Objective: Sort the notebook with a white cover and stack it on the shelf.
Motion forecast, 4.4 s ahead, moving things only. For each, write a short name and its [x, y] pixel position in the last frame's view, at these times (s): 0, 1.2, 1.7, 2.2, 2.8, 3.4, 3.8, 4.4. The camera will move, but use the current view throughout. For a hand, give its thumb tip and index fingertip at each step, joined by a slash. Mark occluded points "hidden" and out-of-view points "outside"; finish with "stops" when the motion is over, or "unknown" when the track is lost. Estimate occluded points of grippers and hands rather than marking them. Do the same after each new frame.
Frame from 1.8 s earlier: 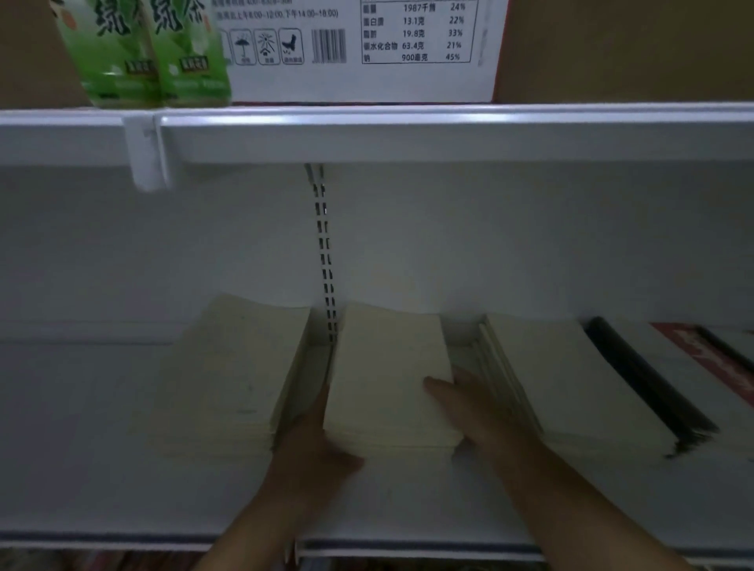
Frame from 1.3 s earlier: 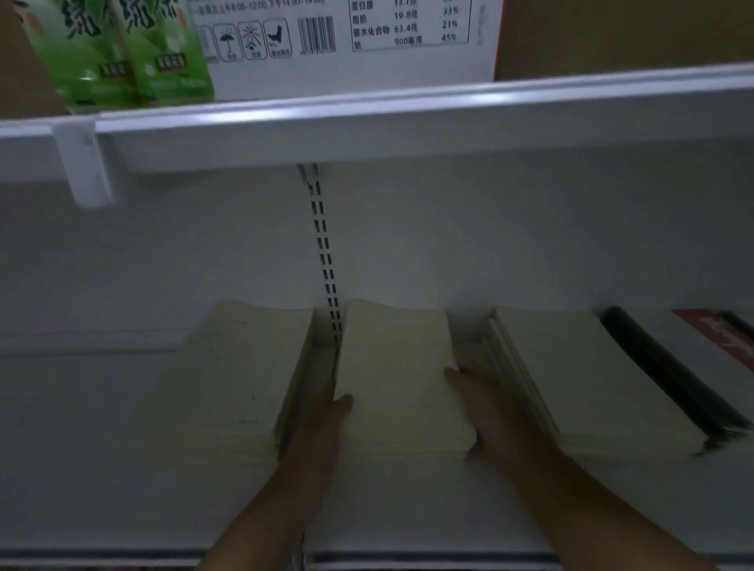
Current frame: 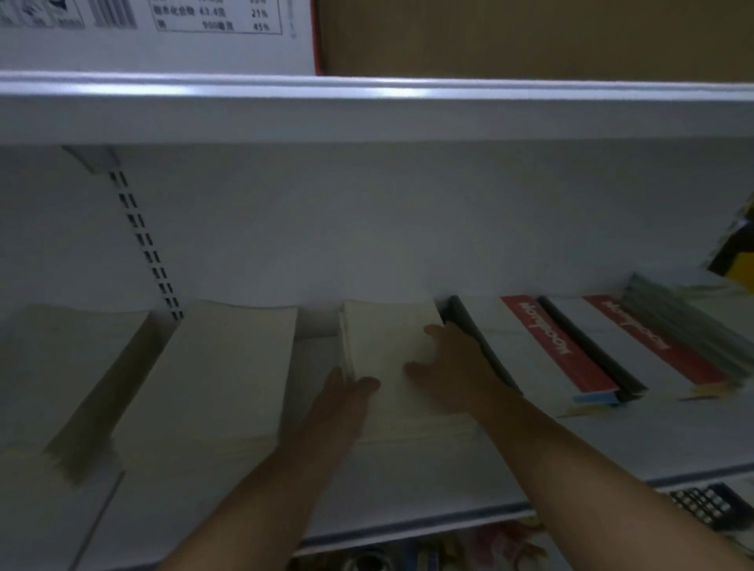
stack of cream notebooks: [398, 365] [418, 364] [435, 364] [422, 361] [388, 370] [386, 369] [384, 366] [405, 363]
thick stack of white notebooks with red stripe: [536, 351] [536, 351] [536, 351] [536, 351] [536, 351] [536, 351] [536, 351] [503, 350]
left hand: [387, 375]/[367, 364] [412, 400]/[330, 348] [395, 352]/[335, 297] [353, 344]/[335, 301] [378, 423]/[319, 371] [364, 441]/[330, 375] [367, 385]/[323, 363] [550, 388]/[527, 357]
right hand: [403, 359]/[423, 324] [453, 405]/[434, 346] [478, 354]/[478, 300] [460, 370]/[445, 348] [393, 342]/[407, 370] [419, 375]/[410, 346] [409, 368]/[422, 339] [538, 358]/[522, 367]

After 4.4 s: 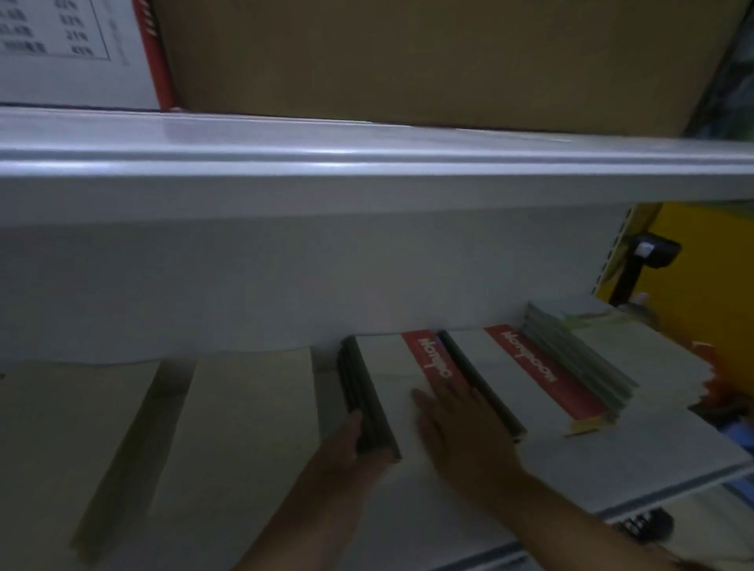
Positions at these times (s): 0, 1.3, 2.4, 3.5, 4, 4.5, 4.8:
thick stack of white notebooks with red stripe: [406, 389] [466, 403] [480, 398] hidden hidden hidden [404, 396]
left hand: [407, 450]/[395, 410] [494, 450]/[373, 373] [454, 405]/[362, 338] unknown
right hand: [416, 407]/[415, 410] [461, 394]/[481, 372] [494, 421]/[471, 388] unknown

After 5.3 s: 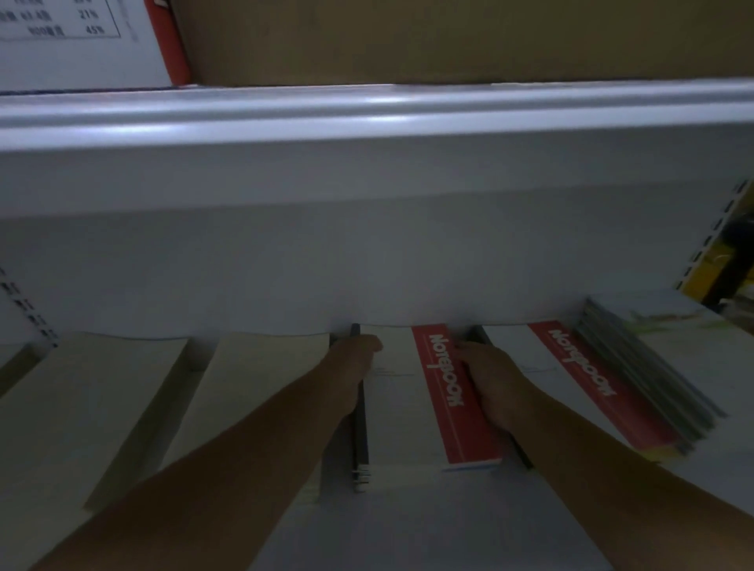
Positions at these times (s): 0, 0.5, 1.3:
thin stack of white notebooks with red stripe: [568, 386] [568, 386] [537, 377]
left hand: [381, 344]/[371, 351] [382, 343]/[369, 351] [578, 395]/[551, 397]
right hand: [445, 353]/[433, 361] [437, 343]/[426, 356] [563, 385]/[593, 345]

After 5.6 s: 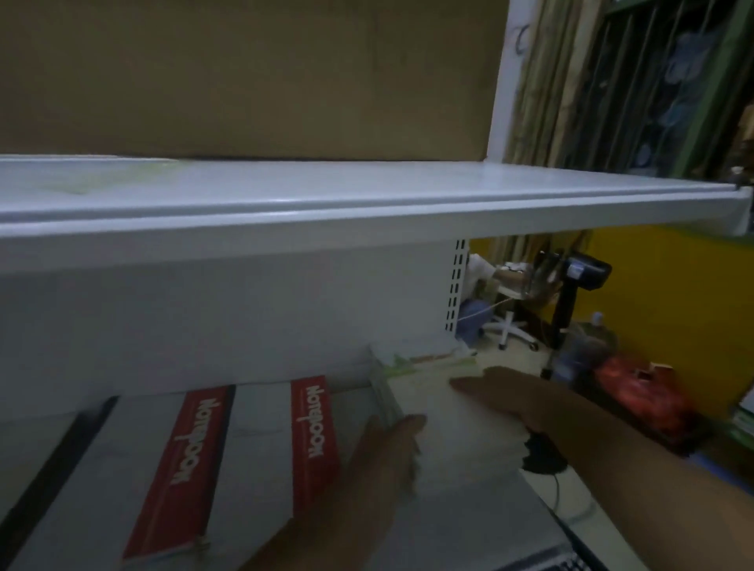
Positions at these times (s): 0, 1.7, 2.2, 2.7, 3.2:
stack of white notebooks with landscape cover: [448, 412] hidden hidden hidden [432, 414]

